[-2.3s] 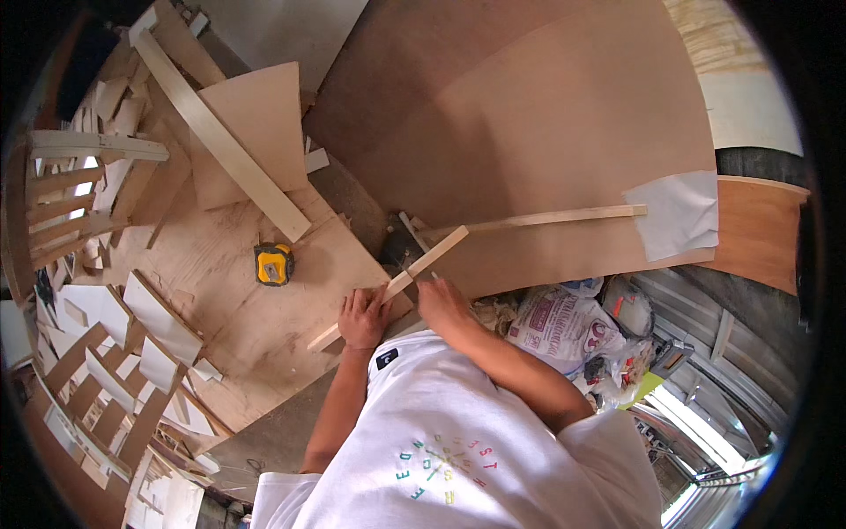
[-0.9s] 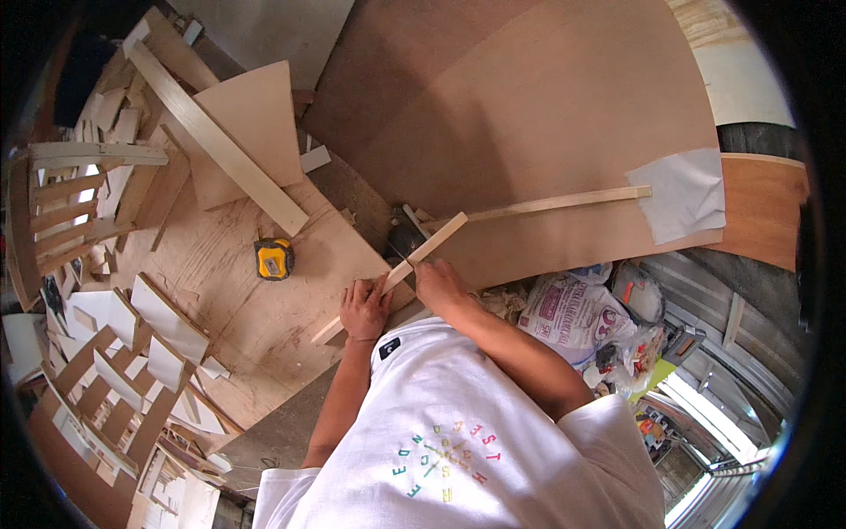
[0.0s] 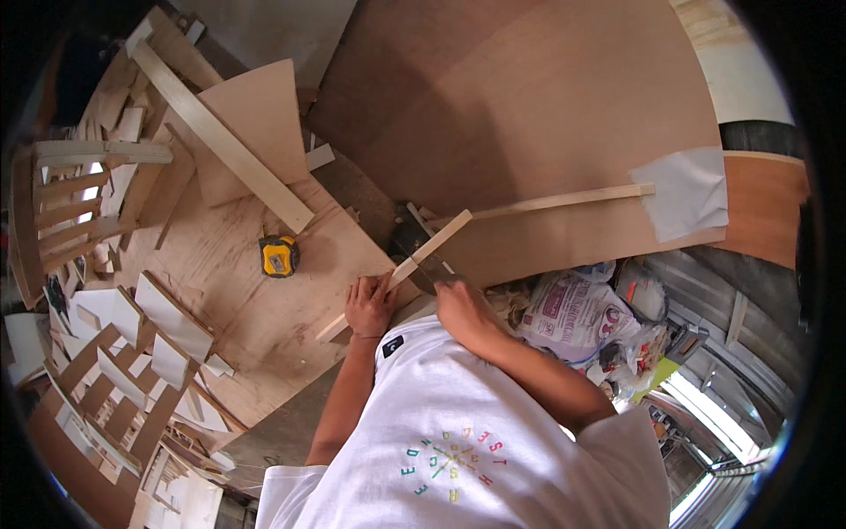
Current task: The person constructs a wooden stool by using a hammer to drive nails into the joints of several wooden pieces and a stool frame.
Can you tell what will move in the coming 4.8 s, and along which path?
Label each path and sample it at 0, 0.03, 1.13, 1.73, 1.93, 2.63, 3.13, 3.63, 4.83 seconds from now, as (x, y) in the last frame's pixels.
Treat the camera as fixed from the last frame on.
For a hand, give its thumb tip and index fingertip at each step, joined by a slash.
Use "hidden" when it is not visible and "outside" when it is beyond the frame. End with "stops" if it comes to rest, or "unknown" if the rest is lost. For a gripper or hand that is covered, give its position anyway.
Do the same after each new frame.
hand saw with reddish frame: (423, 271) (406, 254) (409, 254) (418, 265) (413, 260) (410, 258) (421, 270) (407, 253) (422, 269)

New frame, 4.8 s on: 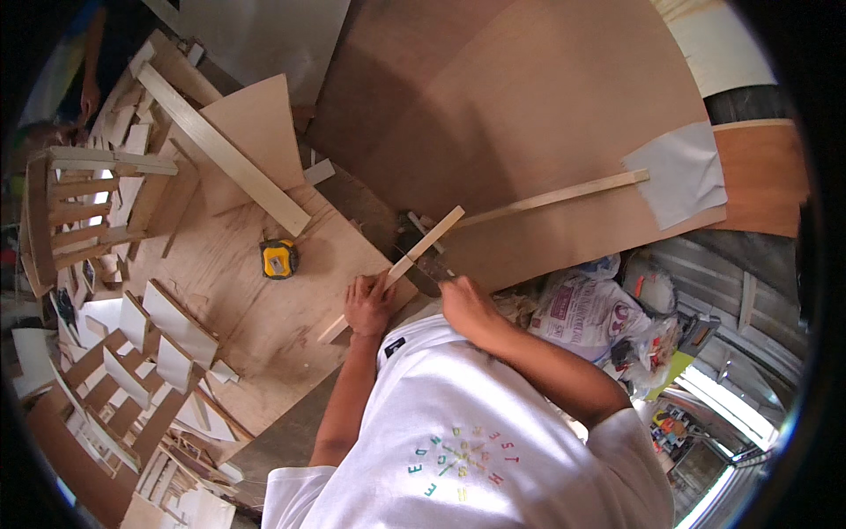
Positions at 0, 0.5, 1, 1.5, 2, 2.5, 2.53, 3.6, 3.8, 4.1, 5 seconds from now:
right hand: (443, 292)/(441, 291) (432, 282)/(433, 285) (428, 280)/(428, 282) (438, 289)/(439, 292) (427, 283)/(427, 280) (424, 281)/(422, 278) (427, 284)/(425, 282) (430, 284)/(430, 286) (427, 277)/(428, 281) (432, 282)/(432, 285) (435, 291)/(435, 294)

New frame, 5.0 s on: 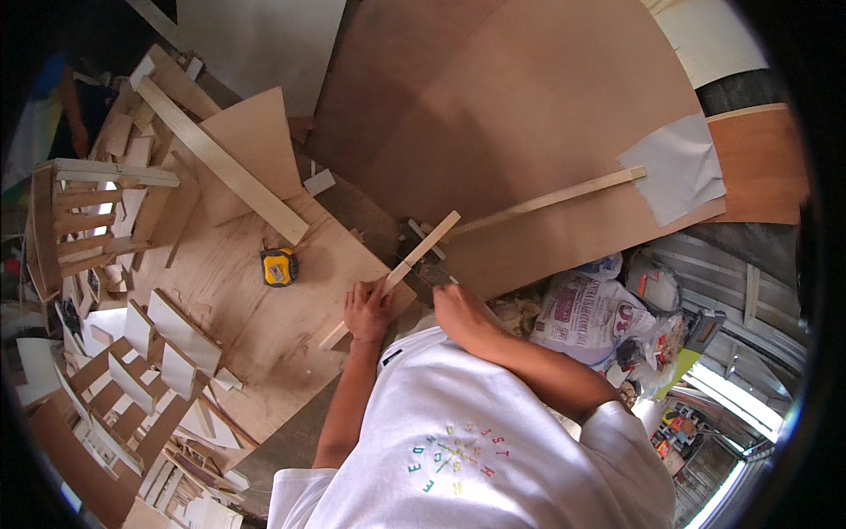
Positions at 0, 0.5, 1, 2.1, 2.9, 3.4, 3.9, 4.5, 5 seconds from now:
right hand: (434, 296)/(434, 299) (428, 285)/(428, 289) (428, 288)/(428, 290) (435, 297)/(436, 300) (458, 309)/(458, 313) (448, 300)/(447, 303) (442, 298)/(443, 302) (430, 286)/(431, 289) (449, 304)/(450, 308)

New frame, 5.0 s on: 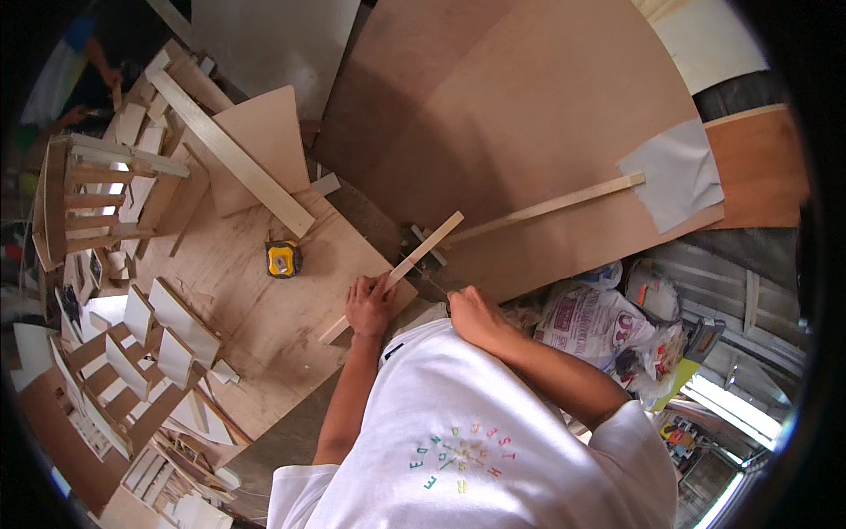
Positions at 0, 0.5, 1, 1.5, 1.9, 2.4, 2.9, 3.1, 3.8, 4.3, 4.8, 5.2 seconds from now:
hand saw with reddish frame: (430, 279) (421, 267) (420, 269) (429, 277) (487, 276) (425, 243) (249, 408) (219, 479) (222, 528) outside outside (219, 511)
pale wooden strip: (383, 286) (385, 286) (385, 285) (384, 284) (367, 301) (357, 288) (315, 443) (302, 495) (277, 528) outside outside (228, 528)
pale wooden strip: hidden hidden hidden hidden hidden hidden (317, 407) (306, 460) (284, 505) (266, 518) (241, 523) (236, 516)
left hand: (394, 288)/(389, 272) (396, 288)/(390, 273) (395, 288)/(388, 273) (394, 287)/(389, 271) (396, 286)/(390, 271) (368, 299)/(358, 287) (317, 438)/(309, 428) (296, 490)/(286, 477) (261, 526)/(260, 519) outside outside outside/(226, 526)
right hand: (451, 302)/(452, 306) (441, 289)/(443, 289) (438, 293)/(440, 296) (442, 290)/(444, 296) (501, 301)/(500, 301) (428, 287)/(434, 283) (304, 450)/(288, 417) (278, 496)/(258, 474) outside/(240, 525) outside outside (218, 510)/(215, 499)

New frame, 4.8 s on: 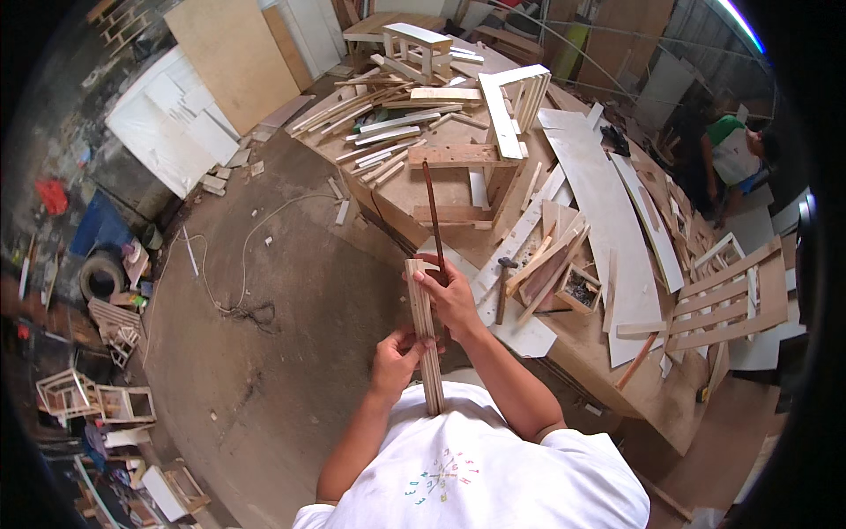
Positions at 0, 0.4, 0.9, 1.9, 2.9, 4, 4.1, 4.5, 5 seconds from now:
hand saw with reddish frame: (434, 222) (384, 261) (393, 160) (401, 121) (431, 126) stops
pale wooden strip: (427, 337) (348, 272) (340, 190) (399, 170) (443, 187) (451, 196) (454, 194) (455, 192) (455, 205)
pale wooden strip: (419, 337) (344, 276) (335, 197) (381, 158) (384, 135) stops
left hand: (428, 337)/(427, 326) (350, 275)/(353, 274) (340, 197)/(342, 199) (387, 167)/(392, 168) (443, 173)/(442, 170) (448, 176)/(449, 170) (449, 173)/(451, 167) (449, 172)/(449, 166) (449, 180)/(449, 175)
right hand: (417, 275)/(417, 260) (390, 269)/(400, 265) (394, 205)/(398, 189) (382, 205)/(394, 208) (440, 216)/(451, 211) (449, 237)/(457, 245) (451, 236)/(460, 246) (462, 240)/(467, 247) (471, 259)/(468, 258)

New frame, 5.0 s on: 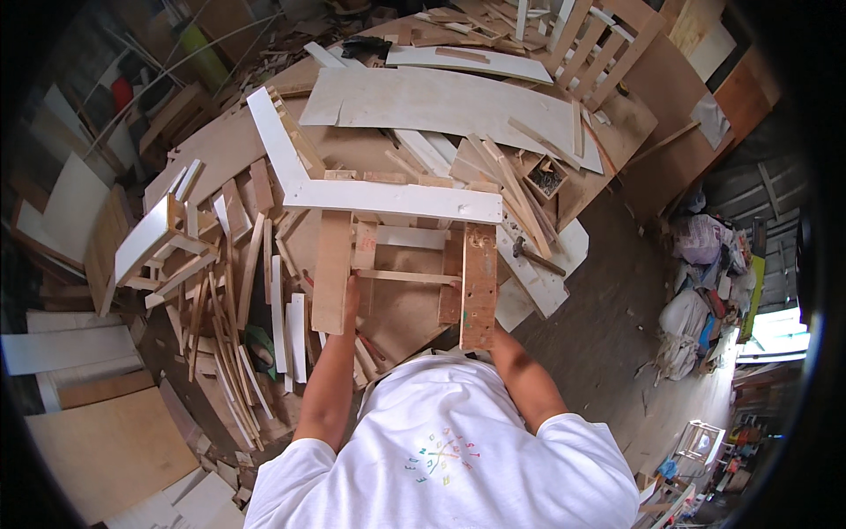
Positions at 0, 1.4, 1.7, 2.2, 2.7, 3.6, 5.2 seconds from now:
left hand: (356, 270)/(347, 267) (316, 345)/(298, 333) (398, 360)/(398, 346) (529, 317)/(526, 311) (554, 217)/(554, 212) (543, 201)/(540, 195) (560, 189)/(555, 187)
right hand: (473, 277)/(466, 279) (447, 341)/(456, 326) (468, 337)/(472, 322) (558, 314)/(557, 308) (581, 227)/(580, 220) (551, 184)/(547, 178) (555, 180)/(553, 186)

